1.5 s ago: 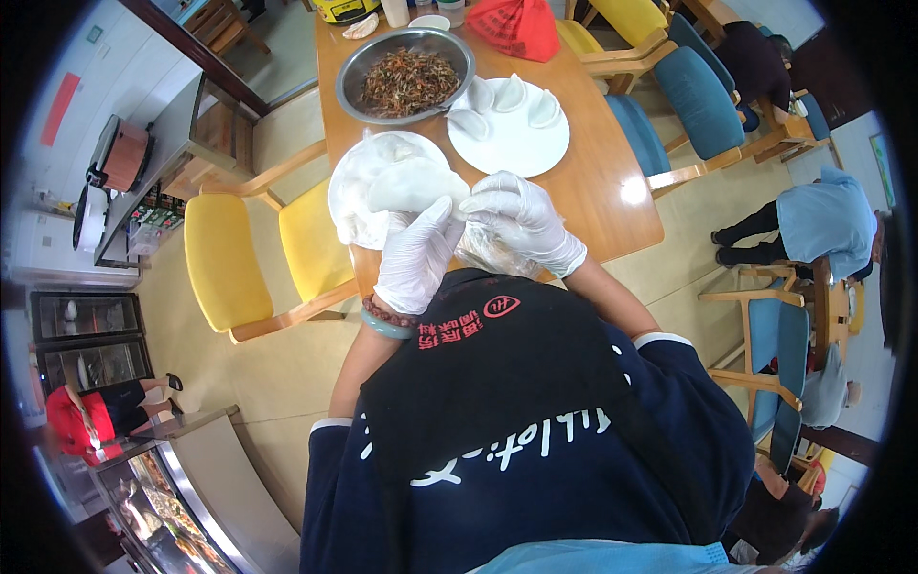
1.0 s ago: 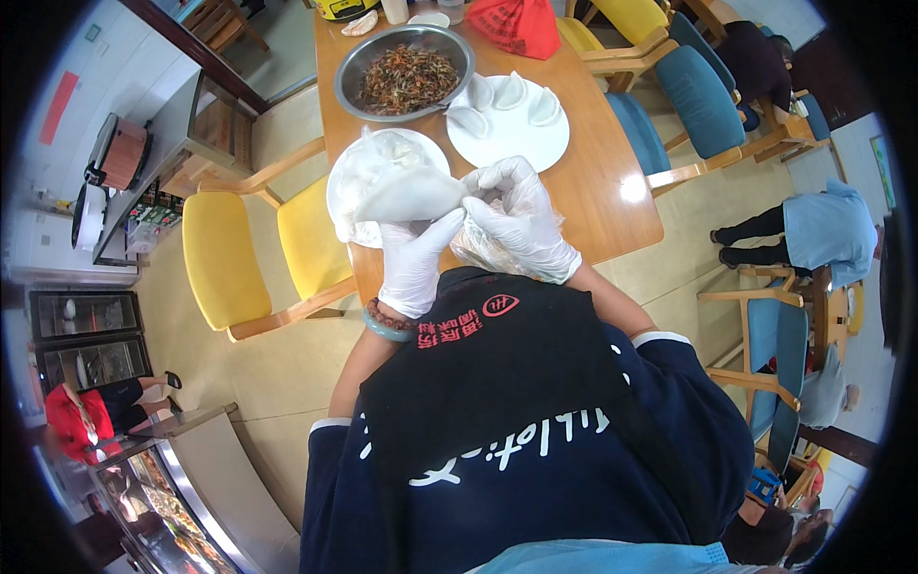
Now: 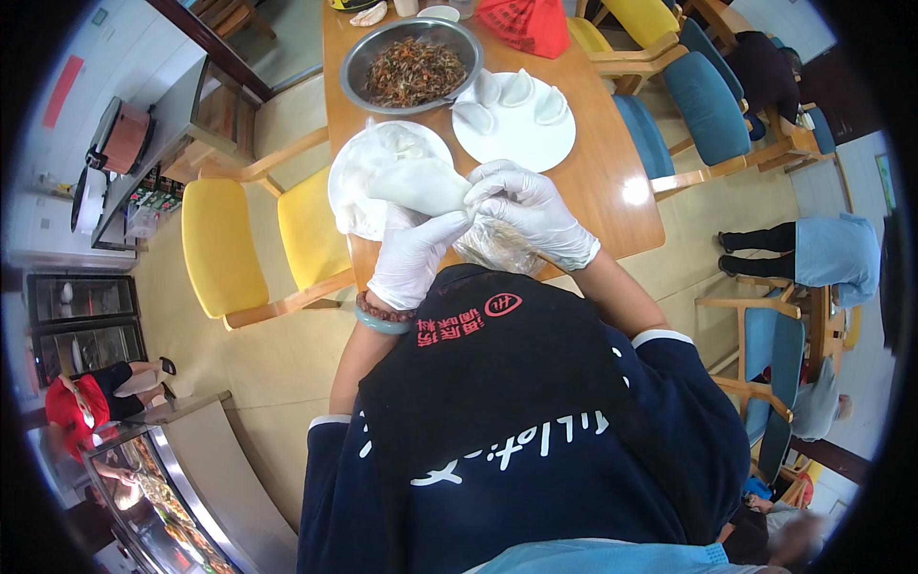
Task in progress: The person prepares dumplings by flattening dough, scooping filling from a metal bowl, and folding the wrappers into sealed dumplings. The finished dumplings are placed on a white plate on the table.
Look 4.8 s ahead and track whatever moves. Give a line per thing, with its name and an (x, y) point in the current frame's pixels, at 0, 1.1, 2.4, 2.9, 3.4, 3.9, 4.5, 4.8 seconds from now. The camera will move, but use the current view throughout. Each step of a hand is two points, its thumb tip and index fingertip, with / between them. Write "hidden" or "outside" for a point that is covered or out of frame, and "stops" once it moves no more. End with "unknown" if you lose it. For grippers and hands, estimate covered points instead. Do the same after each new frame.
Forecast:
white dumpling: (420, 187) (431, 192) (454, 206) (566, 204) (593, 242) (551, 206) (522, 205) (482, 180)
left hand: (459, 216)/(439, 168) (454, 224)/(450, 180) (438, 198)/(447, 171) (546, 217)/(567, 181) (574, 241)/(602, 219) (539, 197)/(566, 191) (516, 225)/(534, 181) (480, 195)/(487, 157)
right hand: (479, 210)/(472, 204) (502, 222)/(471, 215) (497, 224)/(486, 209) (576, 248)/(585, 239) (591, 285)/(600, 275) (556, 236)/(567, 220) (547, 233)/(568, 229) (513, 211)/(520, 200)

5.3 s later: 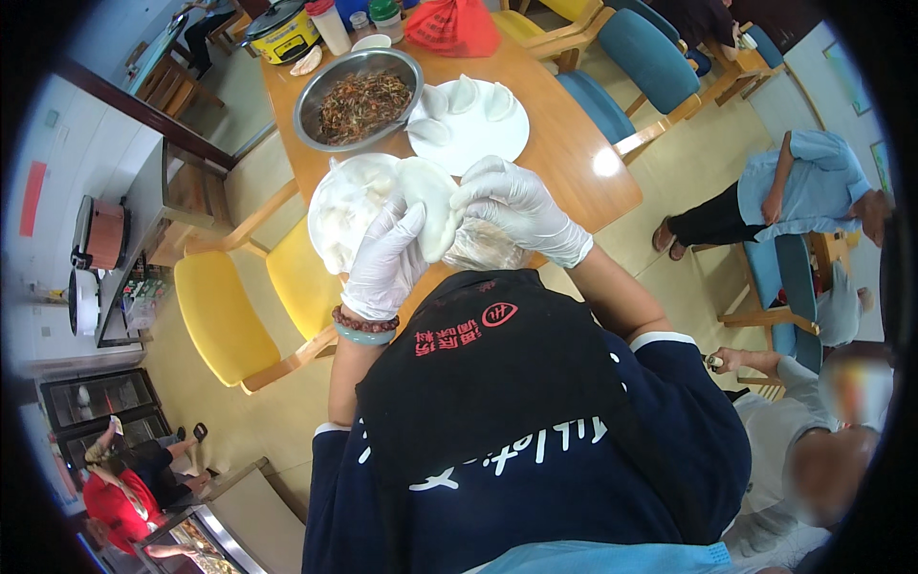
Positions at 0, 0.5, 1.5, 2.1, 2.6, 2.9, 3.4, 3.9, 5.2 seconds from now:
white dumpling: (429, 199) (418, 190) (418, 198) (413, 210) (413, 202) (411, 198) (415, 217) (419, 203) (419, 213)
left hand: (417, 210)/(424, 177) (424, 209)/(403, 162) (421, 209)/(408, 168) (401, 207)/(404, 177) (413, 211)/(402, 178) (422, 217)/(398, 176) (394, 205)/(402, 180) (417, 213)/(403, 179) (409, 213)/(407, 186)
right hand: (465, 211)/(454, 199) (449, 196)/(460, 165) (452, 196)/(452, 186) (457, 201)/(435, 189) (443, 194)/(436, 184) (442, 190)/(454, 175) (455, 202)/(427, 191) (444, 192)/(444, 180) (441, 190)/(436, 178)

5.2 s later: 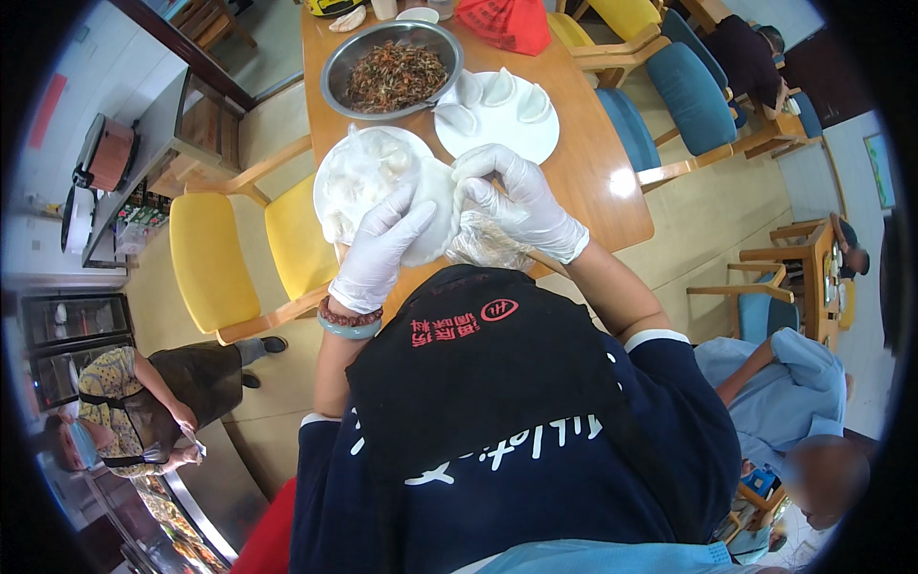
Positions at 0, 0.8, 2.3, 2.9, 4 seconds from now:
white dumpling: (435, 210) (434, 225) (449, 208) (450, 227) (474, 207)
left hand: (424, 207)/(427, 177) (419, 213)/(440, 195) (444, 221)/(449, 180) (440, 227)/(446, 187) (471, 212)/(483, 170)
right hand: (462, 192)/(460, 178) (476, 205)/(455, 193) (470, 192)/(468, 177) (479, 206)/(466, 186) (496, 195)/(507, 177)

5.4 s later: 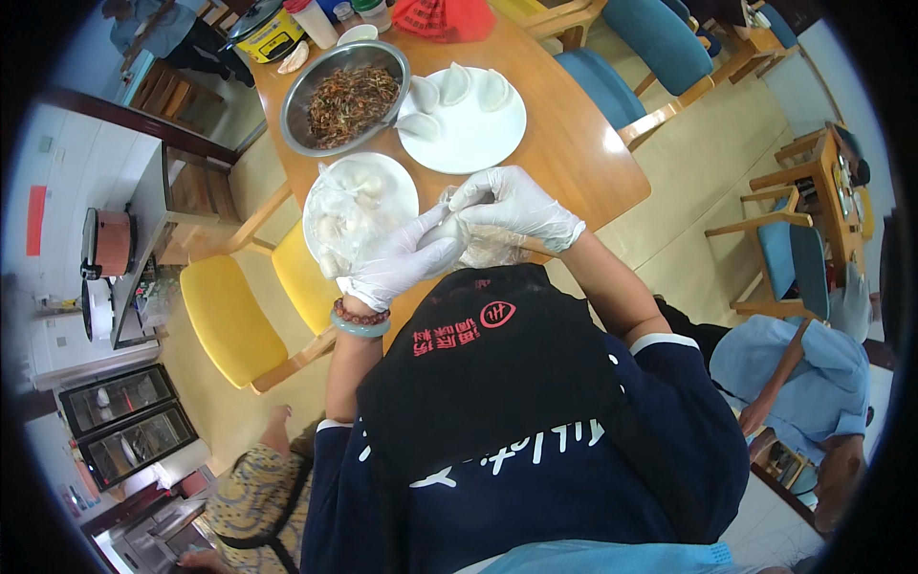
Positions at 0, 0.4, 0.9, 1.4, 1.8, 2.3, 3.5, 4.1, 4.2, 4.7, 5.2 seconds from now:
white dumpling: (446, 234) (437, 195) (444, 163) (441, 153) (446, 145) stops
white dumpling: (420, 126) (420, 126) (420, 126) (420, 126) (420, 126) (415, 128) (424, 137) (426, 138) (426, 137) (431, 142) (435, 147)
left hand: (449, 242)/(445, 212) (430, 189)/(435, 175) (435, 201)/(426, 191) (380, 275)/(382, 262) (386, 276)/(390, 265) (387, 276)/(389, 266) (410, 250)/(408, 237) (468, 164)/(444, 164) (469, 169)/(446, 163) (471, 177)/(455, 160) (467, 173)/(447, 158)
right hand: (466, 217)/(456, 209) (456, 205)/(456, 182) (458, 187)/(451, 163) (463, 168)/(447, 150) (448, 139)/(455, 125) (421, 139)/(427, 121) (440, 147)/(423, 135) (440, 149)/(423, 136) (439, 148)/(424, 136) (447, 147)/(429, 135) (448, 154)/(430, 144)

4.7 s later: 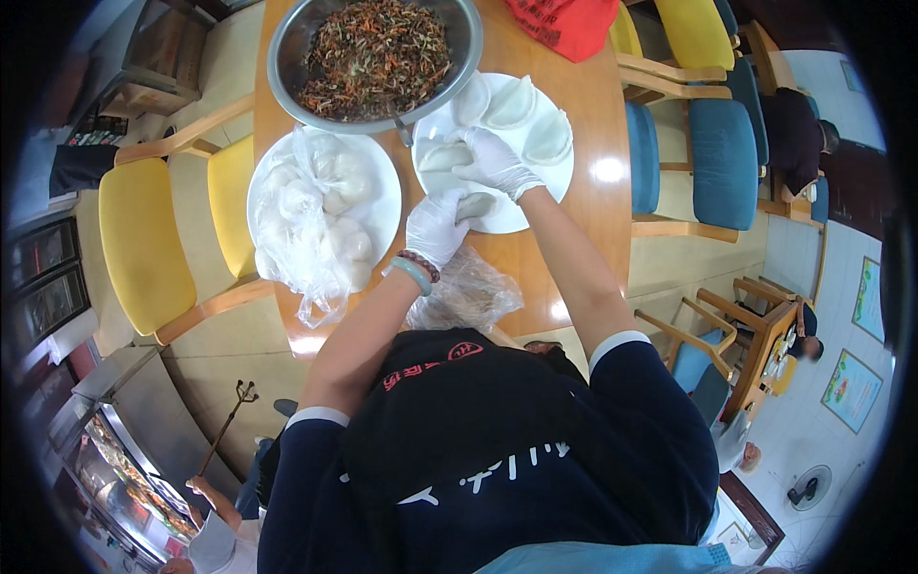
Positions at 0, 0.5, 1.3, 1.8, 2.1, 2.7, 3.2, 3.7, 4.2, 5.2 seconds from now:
white dumpling: (470, 99) (470, 99) (468, 103) (456, 118) (448, 128) stops
white dumpling: (511, 103) (511, 103) (511, 103) (511, 103) (511, 103) (511, 103) (512, 98) (501, 94) (457, 104) (471, 106)
white dumpling: (548, 138) (548, 138) (548, 138) (548, 138) (548, 138) (548, 138) (548, 138) (548, 138) (548, 138) (532, 119)
left hand: (467, 220)/(460, 194) (465, 213)/(453, 185) (466, 214)/(457, 187) (471, 225)/(477, 198) (465, 213)/(460, 185) (476, 210)/(466, 189) (470, 219)/(455, 186) (473, 224)/(459, 186) (472, 226)/(462, 190) (449, 240)/(443, 211)
right hand: (459, 168)/(446, 138) (456, 180)/(442, 151) (462, 99)/(480, 86) (478, 120)/(489, 95) (457, 137)/(450, 115) (479, 128)/(484, 109) (504, 93)/(528, 93) (495, 103)/(513, 83) (473, 113)/(466, 84) (525, 129)/(536, 116)

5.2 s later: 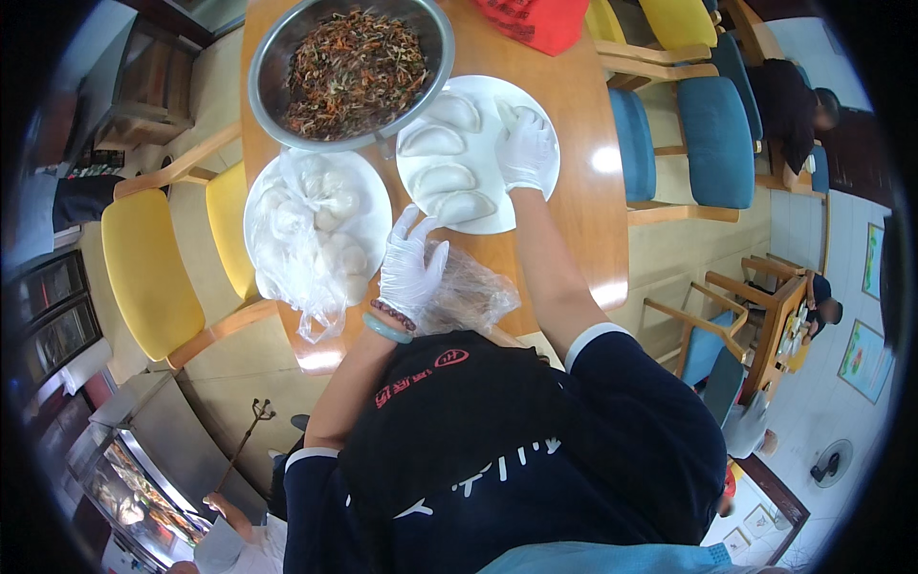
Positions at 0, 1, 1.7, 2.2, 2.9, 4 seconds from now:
white dumpling: (514, 118) (487, 104) stops
plastic-wrapped wooden dough press: (466, 297) (466, 297) (439, 304) (454, 295) (438, 306) (432, 375)
clear plastic bag of dough balls: (313, 232) (314, 231) (323, 209) (317, 212) (311, 230) (311, 230)
white dough ball: hidden hidden hidden hidden (240, 287) (442, 302)
left hand: (441, 247)/(432, 219) (295, 255)/(292, 244) (334, 222)/(339, 205) (322, 232)/(319, 205) (251, 286)/(240, 272) (443, 317)/(441, 284)
right hand: (509, 128)/(518, 114) (508, 189)/(513, 170) (471, 317)/(469, 298) (319, 289)/(322, 269) (460, 293)/(474, 267) (443, 342)/(443, 324)

